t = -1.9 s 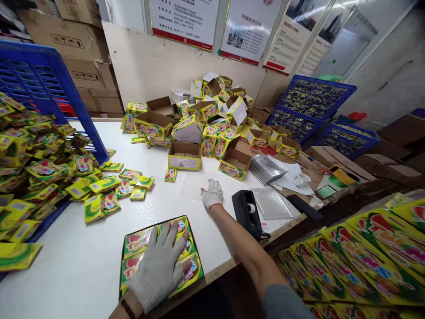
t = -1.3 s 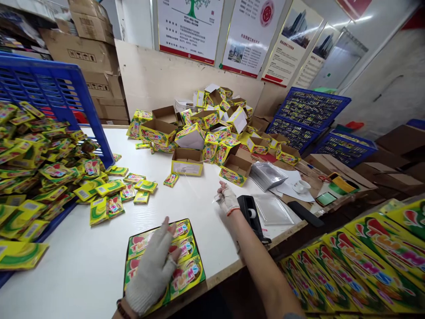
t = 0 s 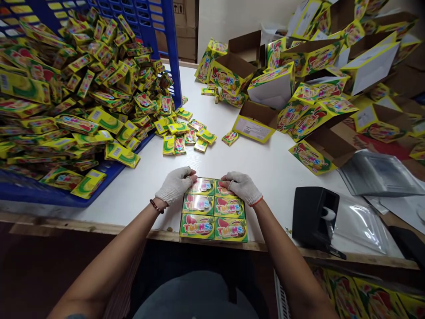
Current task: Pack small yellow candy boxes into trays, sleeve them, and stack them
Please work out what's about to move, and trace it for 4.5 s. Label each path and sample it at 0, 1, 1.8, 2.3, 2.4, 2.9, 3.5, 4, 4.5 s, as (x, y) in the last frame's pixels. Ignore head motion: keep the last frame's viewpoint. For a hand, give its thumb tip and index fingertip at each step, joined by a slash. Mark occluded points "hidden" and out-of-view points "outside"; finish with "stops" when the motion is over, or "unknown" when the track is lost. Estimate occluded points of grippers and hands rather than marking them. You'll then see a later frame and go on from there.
yellow display tray full of candy boxes: (214, 210) (214, 208) (215, 201) (215, 197) (215, 196) (216, 199) (220, 203) (218, 203) (216, 201)
clear plastic tray cover: (214, 208) (214, 207) (218, 201) (218, 198) (218, 197) (219, 199) stops
left hand: (196, 175)/(196, 176) (206, 188)/(212, 184) (250, 219)/(252, 194) unknown
right hand: (222, 180)/(223, 183) (235, 181)/(229, 184) (246, 232)/(236, 220) (348, 230)/(336, 234) (342, 233)/(335, 236) (320, 260)/(322, 272) (250, 207)/(258, 210) (253, 206)/(263, 209) (248, 206)/(243, 199)

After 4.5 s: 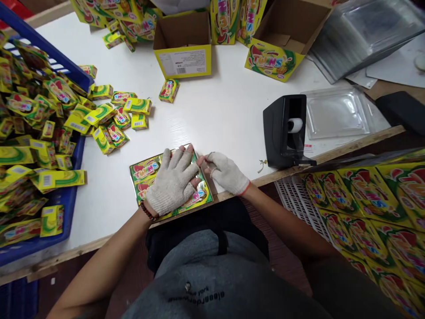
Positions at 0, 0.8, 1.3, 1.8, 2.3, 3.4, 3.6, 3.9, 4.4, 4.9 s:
yellow display tray full of candy boxes: (171, 183) (169, 141) (165, 138) (170, 144) (172, 143) (172, 150) (174, 146) (173, 138) (174, 138) (163, 134)
clear plastic tray cover: (171, 182) (169, 140) (165, 137) (169, 143) (172, 142) (172, 149) (173, 145) (172, 137) (173, 137) (163, 132)
left hand: (198, 180)/(202, 160) (183, 173)/(192, 166) (183, 173)/(191, 164) (178, 176)/(181, 173) (188, 173)/(188, 165) (174, 186)/(164, 171) (169, 181)/(164, 177) (165, 173)/(155, 167) (166, 174)/(162, 174) (165, 169)/(170, 170)
right hand: (204, 171)/(199, 164) (318, 143)/(305, 144) (303, 174)/(296, 178) (210, 179)/(215, 184) (191, 166)/(201, 174) (197, 176)/(183, 161) (195, 170)/(183, 163) (196, 162)/(185, 159) (189, 170)/(179, 168) (311, 154)/(305, 148)

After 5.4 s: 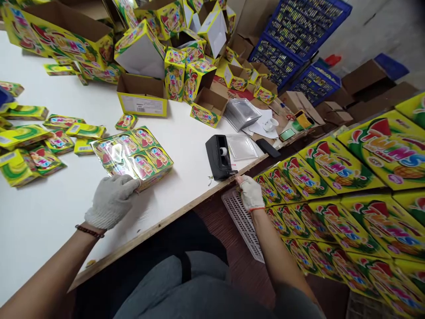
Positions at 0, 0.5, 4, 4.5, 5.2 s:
yellow display tray full of candy boxes: (132, 158) (135, 158) outside hidden hidden
open yellow cardboard tray with brown inside: (209, 106) (209, 106) (209, 106) (209, 106) (170, 133)
left hand: (131, 189)/(136, 190) (134, 190)/(138, 193) (164, 222)/(170, 204) (151, 235)/(159, 219) (128, 220)/(114, 201)

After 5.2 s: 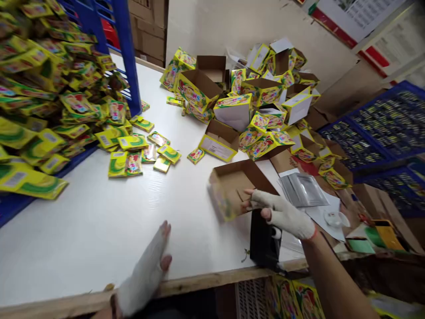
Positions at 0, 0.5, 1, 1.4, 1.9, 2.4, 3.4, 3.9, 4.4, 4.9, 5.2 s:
open yellow cardboard tray with brown inside: (240, 188) (180, 226) (172, 258) (172, 258) (172, 258) (172, 258) (176, 258) (172, 264) (172, 264) (177, 255) (180, 254)
small yellow candy box: (196, 156) (196, 156) (191, 162) (195, 176) (171, 254) (161, 271) stops
small yellow candy box: (118, 164) (118, 164) (117, 166) (114, 190) (127, 234) (135, 241) (158, 243) (160, 247) (163, 246) stops
small yellow candy box: (134, 164) (134, 164) (134, 164) (134, 164) (134, 164) (134, 164) (134, 164) (133, 174) (145, 199) (158, 233) (161, 226)
left hand: (166, 255)/(166, 228) (151, 223)/(150, 195) (127, 172)/(114, 165) (116, 193)/(117, 185) (112, 244)/(133, 225) (120, 247)/(133, 239) (151, 230)/(156, 210) (141, 183)/(128, 174) (147, 218)/(129, 190) (150, 219)/(158, 214) (152, 220)/(158, 217)
right hand: (253, 208)/(243, 191) (208, 243)/(213, 247) (199, 166)/(191, 160) (197, 182)/(198, 175) (176, 258)/(169, 249) (162, 259)/(157, 250) (161, 254)/(149, 233) (164, 243)/(159, 243) (157, 228)/(157, 220) (171, 230)/(166, 226) (172, 229)/(168, 223)

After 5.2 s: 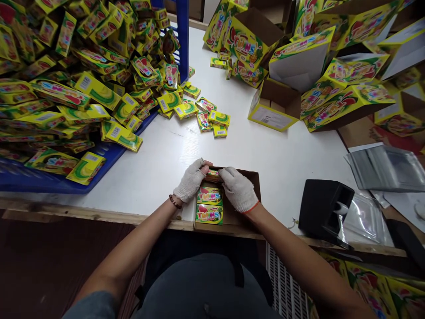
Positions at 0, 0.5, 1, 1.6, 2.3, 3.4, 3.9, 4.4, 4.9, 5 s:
small yellow candy box: hidden hidden hidden hidden (193, 149) (231, 176) (241, 214) (235, 219) (241, 220) (241, 220)
small yellow candy box: hidden hidden hidden hidden hidden (199, 153) (199, 153) (199, 152) (197, 141) (213, 141)
left hand: (209, 167)/(212, 167) (208, 166)/(211, 167) (175, 130)/(174, 124) (201, 97)/(196, 94) (202, 132)/(199, 121) (243, 188)/(239, 177) (225, 236)/(218, 229) (214, 168)/(208, 162) (203, 150)/(203, 139) (215, 153)/(215, 147)
right hand: (222, 179)/(217, 176) (218, 186)/(211, 180) (221, 132)/(214, 124) (208, 115)/(204, 116) (224, 135)/(221, 119) (239, 185)/(228, 172) (249, 214)/(242, 210) (233, 214)/(228, 207) (232, 188)/(226, 182) (235, 172)/(228, 161)

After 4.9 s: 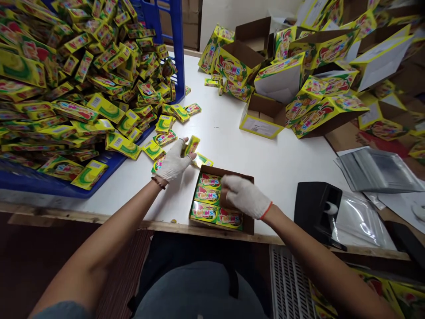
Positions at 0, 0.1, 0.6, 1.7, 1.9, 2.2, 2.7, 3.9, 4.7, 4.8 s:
small yellow candy box: (191, 147) (203, 145) (235, 201) (232, 203) (232, 203) (232, 203) (232, 203) hidden hidden hidden
small yellow candy box: (203, 161) (203, 161) (203, 161) (234, 185) (232, 190) (231, 187) (229, 189) hidden hidden hidden
small yellow candy box: (158, 166) (158, 166) (158, 166) (158, 166) (158, 166) (158, 166) (162, 162) (216, 183) (203, 217) (203, 217)
small yellow candy box: (153, 151) (153, 151) (153, 151) (153, 151) (153, 151) (153, 151) (153, 151) (153, 151) (164, 164) (189, 175)
left hand: (196, 155)/(196, 145) (204, 156)/(206, 151) (217, 238)/(206, 232) (234, 206)/(222, 206) (240, 244)/(225, 226) (233, 259)/(223, 230) (171, 170)/(162, 162) (197, 189)/(196, 178) (160, 159)/(162, 155) (175, 165)/(178, 159)
right hand: (223, 189)/(218, 184) (224, 173)/(218, 164) (236, 199)/(230, 197) (243, 183)/(238, 182) (238, 186)/(233, 183) (235, 186)/(231, 185) (232, 195)/(227, 194) (221, 188)/(215, 181) (208, 191)/(204, 184) (209, 182)/(207, 172)

